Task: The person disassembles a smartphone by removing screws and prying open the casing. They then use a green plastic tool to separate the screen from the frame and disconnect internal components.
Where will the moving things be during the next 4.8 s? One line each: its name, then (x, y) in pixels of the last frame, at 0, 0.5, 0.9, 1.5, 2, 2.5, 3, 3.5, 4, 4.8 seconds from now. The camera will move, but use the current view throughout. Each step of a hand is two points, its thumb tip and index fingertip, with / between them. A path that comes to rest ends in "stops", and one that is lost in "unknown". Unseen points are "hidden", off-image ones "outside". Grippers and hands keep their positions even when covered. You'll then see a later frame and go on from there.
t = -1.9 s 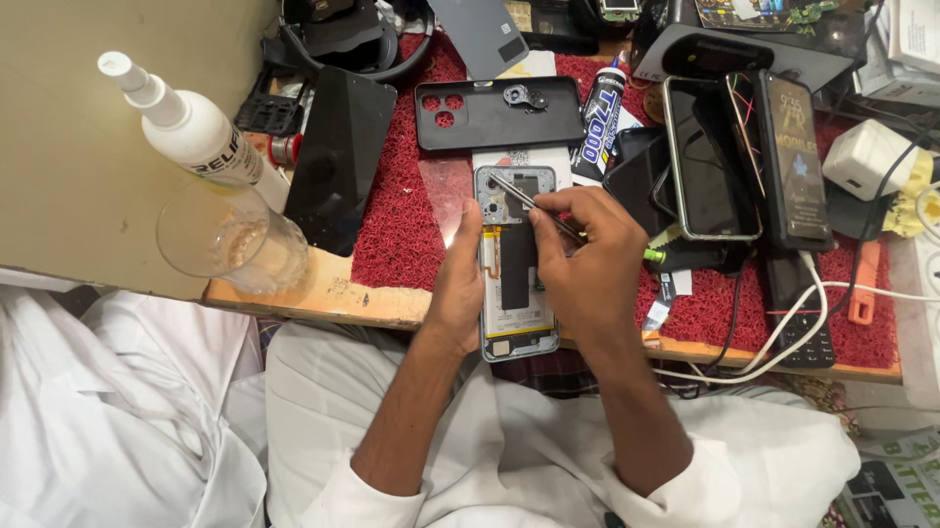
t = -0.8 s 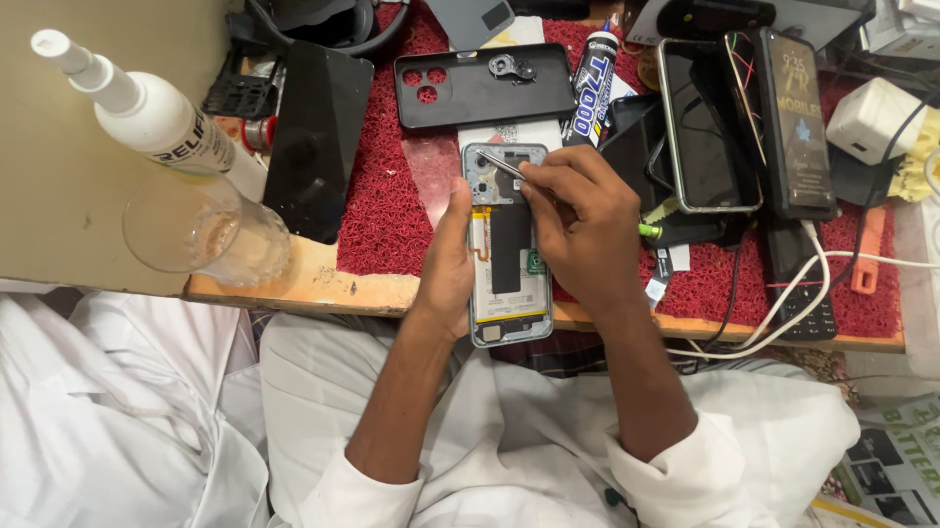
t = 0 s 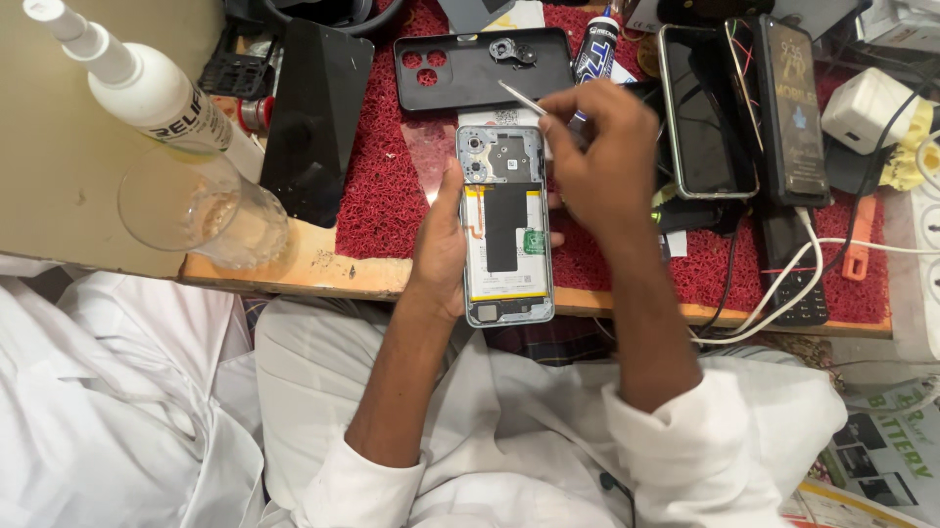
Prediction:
metal tweezers: (540, 111) (565, 101) (564, 81) (531, 147) (527, 143) (532, 147) (538, 148) (552, 144) (554, 145) (546, 159)
right hand: (544, 122)/(545, 113) (566, 122)/(532, 85) (589, 115)/(531, 53) (547, 160)/(515, 129) (538, 161)/(512, 132) (533, 156)/(514, 133) (533, 154)/(517, 133) (541, 146)/(528, 128) (540, 147)/(538, 133) (527, 153)/(521, 140)

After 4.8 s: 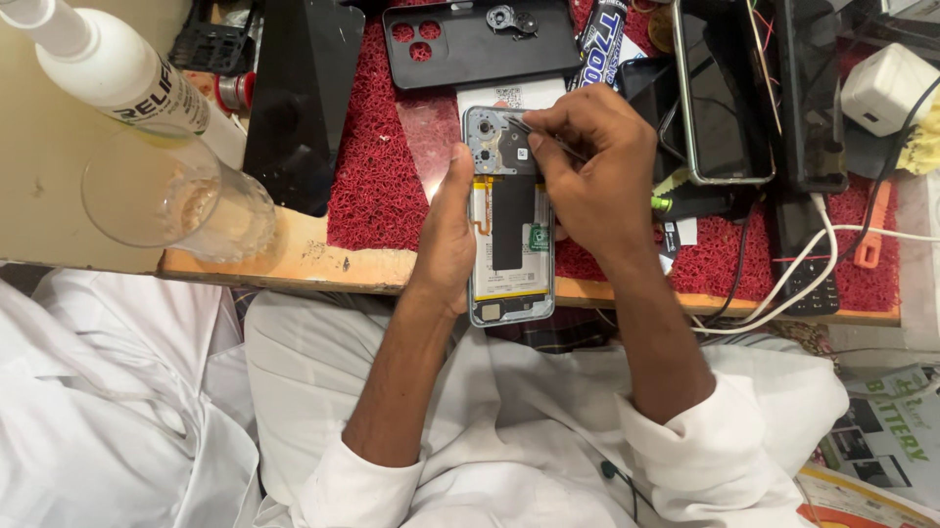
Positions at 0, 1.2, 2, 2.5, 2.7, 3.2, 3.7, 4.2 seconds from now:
metal tweezers: (555, 142) (548, 138) (549, 134) (545, 130) (562, 119) (571, 34) (584, 9) (575, 124)
right hand: (534, 135)/(529, 122) (530, 131)/(527, 115) (530, 131)/(525, 115) (520, 122)/(524, 113) (533, 105)/(533, 107) (557, 45)/(533, 28) (551, 45)/outside (567, 129)/(568, 116)

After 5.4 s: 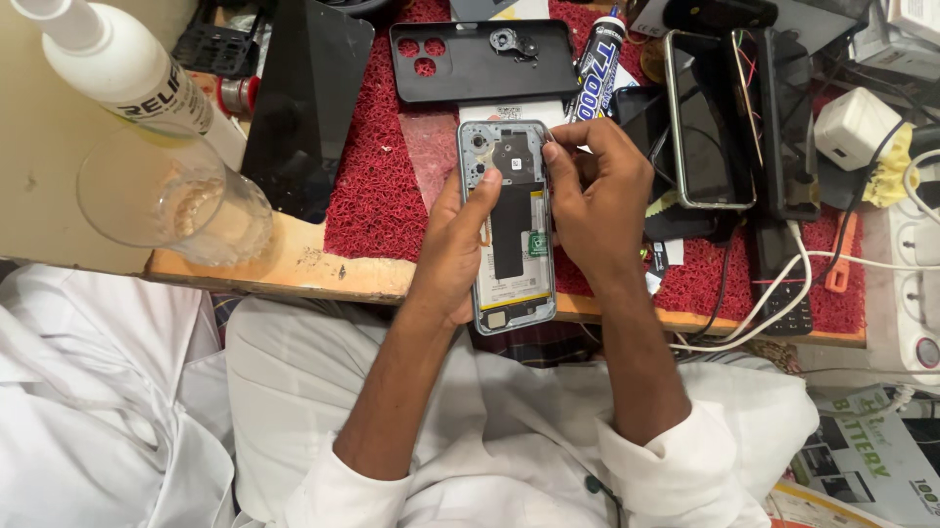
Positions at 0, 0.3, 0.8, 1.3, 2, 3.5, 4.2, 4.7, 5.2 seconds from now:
opened smartphone with exposed battery: (507, 227) (509, 231) (467, 224) (463, 224) (451, 217) (464, 218) (474, 93) (465, 93) (445, 100)
metal tweezers: (573, 158) (574, 149) (629, 142) (617, 163) (543, 202) (497, 153) (533, 14) (541, 32) (538, 39)
left hand: (492, 174)/(510, 160) (487, 174)/(511, 157) (445, 164)/(476, 147) (436, 167)/(466, 151) (416, 168)/(445, 134) (443, 174)/(452, 146) (450, 18)/outside (454, 20)/outside (446, 36)/(467, 10)
right hand: (551, 147)/(554, 149) (559, 139)/(560, 136) (602, 145)/(606, 125) (600, 178)/(592, 143) (527, 210)/(532, 164) (488, 141)/(492, 137) (517, 13)/outside (526, 27)/outside (524, 32)/(504, 3)

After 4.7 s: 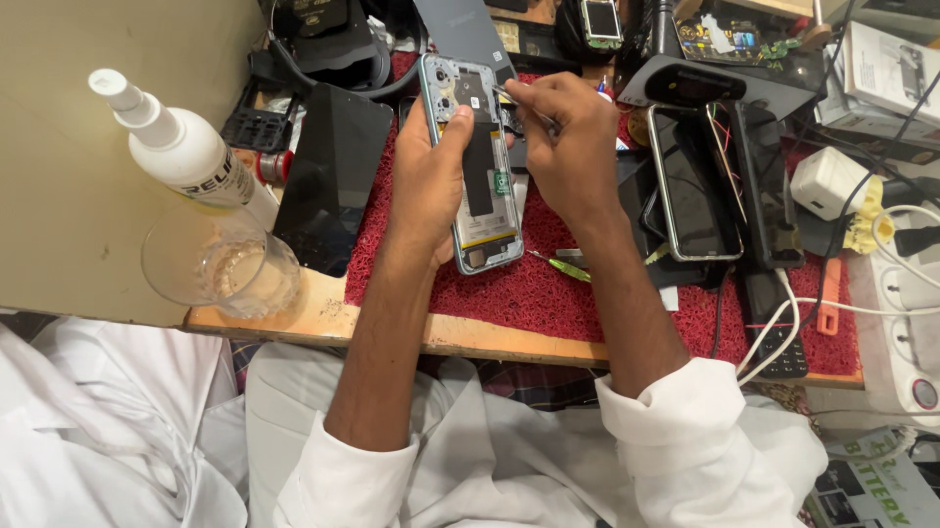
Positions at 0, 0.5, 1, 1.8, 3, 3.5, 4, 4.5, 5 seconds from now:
opened smartphone with exposed battery: (473, 164) (456, 172) (447, 182) (461, 197) (434, 224) (446, 299) (450, 299) (452, 300) (466, 284)
metal tweezers: (538, 113) (535, 120) (540, 138) (542, 147) (594, 237) (593, 250) stops
green plastic-handled tool: (580, 274) (580, 274) (580, 274) (580, 274) (580, 274) (584, 269) (517, 244) (524, 242) (550, 189)
left hand: (464, 107)/(479, 86) (457, 122)/(474, 100) (449, 136)/(466, 118) (453, 147)/(474, 131) (425, 171)/(433, 146) (371, 240)/(432, 193) (370, 243)/(449, 198) (374, 241)/(453, 191) (393, 218)/(462, 168)
right hand: (525, 108)/(508, 82) (523, 113)/(505, 92) (529, 127)/(511, 111) (527, 128)/(518, 115) (581, 246)/(565, 217) (584, 267)/(583, 246) (532, 241)/(527, 223) (532, 238)/(527, 219) (550, 191)/(554, 147)

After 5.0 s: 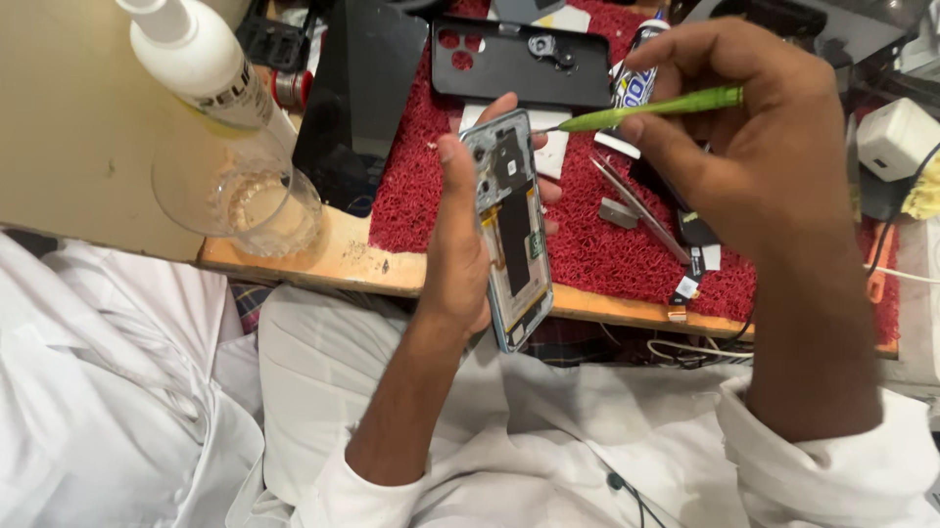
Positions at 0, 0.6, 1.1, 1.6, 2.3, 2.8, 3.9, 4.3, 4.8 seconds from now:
opened smartphone with exposed battery: (508, 229) (553, 28) (547, 16) (556, 15) (569, 12) (565, 21) (512, 35) (514, 40) (535, 43)
green plastic-handled tool: (646, 110) outside outside (604, 144) (581, 143) stops
left hand: (436, 147)/(508, 97) outside outside outside outside outside outside/(581, 4) outside/(576, 16) outside/(590, 31)
right hand: (624, 122)/(633, 67) outside outside (595, 152)/(603, 135) outside outside (576, 7)/(587, 22) outside outside/(597, 19)

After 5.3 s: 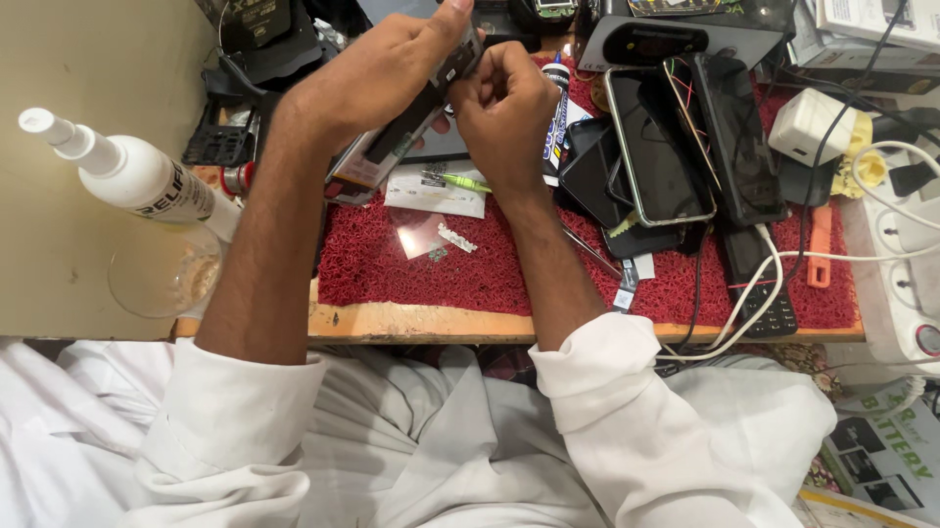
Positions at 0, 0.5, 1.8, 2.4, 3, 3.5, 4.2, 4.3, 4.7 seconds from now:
opened smartphone with exposed battery: (407, 120) (390, 106) (398, 115) (404, 125) (350, 112) (304, 165) (414, 275) (417, 267) (417, 249)
metal tweezers: (589, 251) (589, 251) (589, 251) (589, 251) (589, 251) (589, 251) (589, 251) (563, 242) (533, 213)
left hand: (454, 2)/(460, 93) outside/(447, 42) (440, 16)/(454, 37) (441, 30)/(443, 74) (327, 11)/(378, 51) (167, 160)/(261, 82) (361, 246)/(376, 225) (365, 233)/(379, 215) (435, 257)/(408, 209)
right hand: (461, 72)/(477, 88) (465, 61)/(467, 55) (463, 67)/(468, 69) (454, 77)/(470, 84) (460, 114)/(471, 113) (473, 145)/(468, 158) (575, 227)/(589, 219) (574, 259)/(586, 242) (524, 189)/(532, 177)

